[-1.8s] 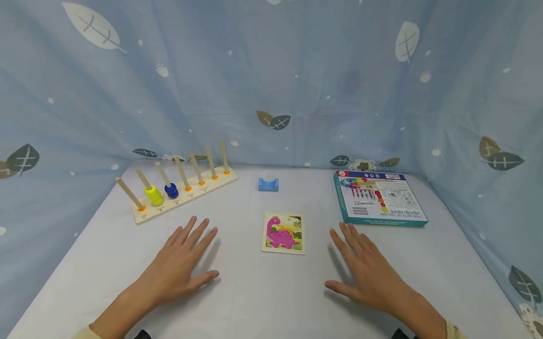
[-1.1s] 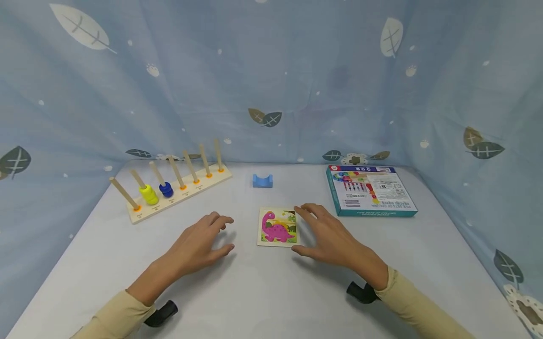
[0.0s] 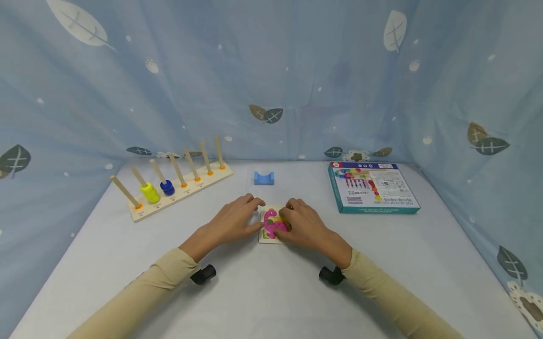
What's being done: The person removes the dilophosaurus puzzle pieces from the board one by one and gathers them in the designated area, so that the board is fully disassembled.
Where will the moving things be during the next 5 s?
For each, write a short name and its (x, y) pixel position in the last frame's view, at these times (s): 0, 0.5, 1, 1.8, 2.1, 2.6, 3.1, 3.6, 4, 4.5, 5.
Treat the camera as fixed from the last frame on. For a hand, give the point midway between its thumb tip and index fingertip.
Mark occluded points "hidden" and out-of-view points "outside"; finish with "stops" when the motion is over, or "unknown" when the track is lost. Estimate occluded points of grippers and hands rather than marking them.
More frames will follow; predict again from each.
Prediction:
puzzle piece with pink dinosaur head: (270, 214) (270, 214) (270, 214) (271, 213) (272, 213) (271, 212) (272, 212) (271, 211) (256, 206) (230, 207) (212, 206)
left hand: (260, 218) (268, 213) (270, 215) (269, 215) (269, 215) (274, 215) (274, 215) (274, 214) (260, 210) (233, 210) (215, 209)

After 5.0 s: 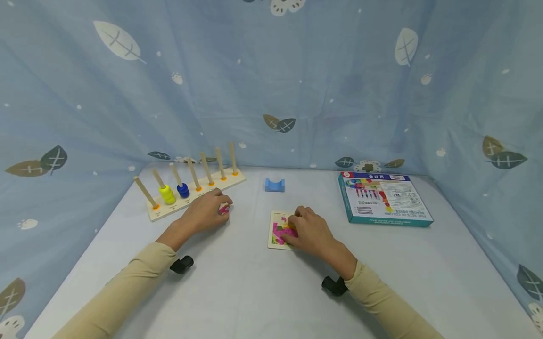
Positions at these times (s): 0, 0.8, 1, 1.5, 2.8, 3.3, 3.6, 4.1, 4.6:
left hand: (227, 211) (222, 212) (223, 207) (264, 211) (284, 220) (287, 219) (287, 218) (290, 221) (293, 221)

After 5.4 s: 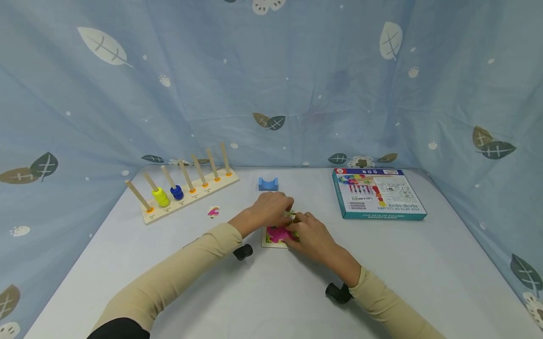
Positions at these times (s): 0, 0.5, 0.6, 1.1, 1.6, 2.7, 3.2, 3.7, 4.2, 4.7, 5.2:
pale cream puzzle piece: (290, 214) (290, 213) (291, 213) (291, 211) (268, 197) (238, 205) (237, 206) (236, 207) hidden hidden hidden
left hand: (287, 217) (287, 217) (288, 217) (287, 213) (269, 202) (237, 208) (236, 208) (235, 209) (235, 200) (262, 203) (284, 213)

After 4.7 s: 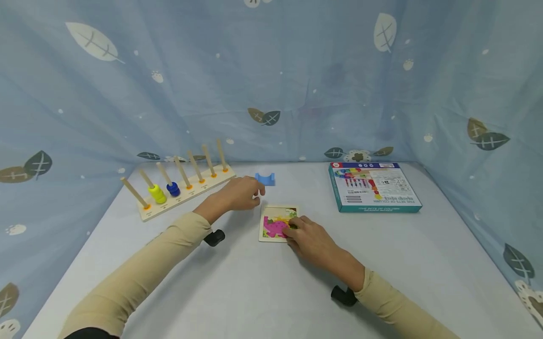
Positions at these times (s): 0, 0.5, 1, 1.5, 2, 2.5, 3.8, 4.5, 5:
puzzle piece with green leaves and dark corner: (291, 213) (291, 213) (291, 213) (292, 211) (291, 210) (290, 209) (262, 197) (250, 198) (248, 201)
left hand: (259, 199) (280, 208) (288, 211) (290, 210) (290, 208) (291, 212) (265, 202) (253, 203) (250, 206)

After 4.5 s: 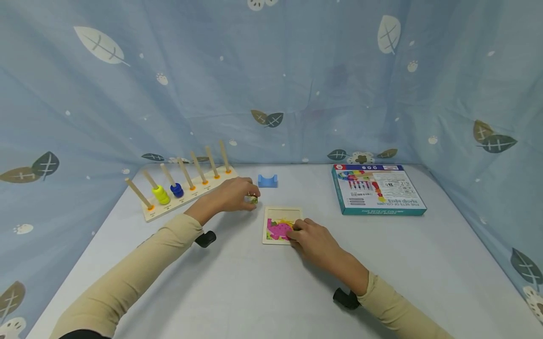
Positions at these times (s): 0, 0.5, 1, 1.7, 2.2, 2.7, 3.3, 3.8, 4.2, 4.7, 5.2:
puzzle piece with pink dinosaur neck: (271, 225) (271, 225) (271, 225) (271, 225) (270, 224) (272, 224) (272, 223) (272, 222) (272, 223) (268, 219) (254, 220)
left hand: (255, 205) (252, 208) (251, 211) (264, 218) (273, 227) (276, 228) (275, 229) (276, 229) (276, 229) (273, 225) (258, 225)

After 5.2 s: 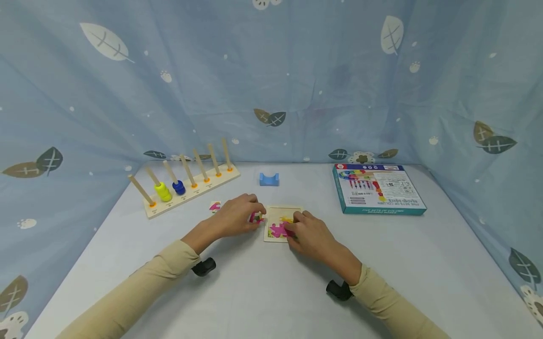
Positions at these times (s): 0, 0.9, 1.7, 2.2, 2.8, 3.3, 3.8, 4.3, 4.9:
puzzle piece with pink dinosaur neck: (256, 218) (235, 216) (216, 217) (212, 218) stops
left hand: (260, 223) (237, 221) (218, 221) (213, 222) (213, 222) (223, 219) (242, 217) (260, 218) (281, 220)

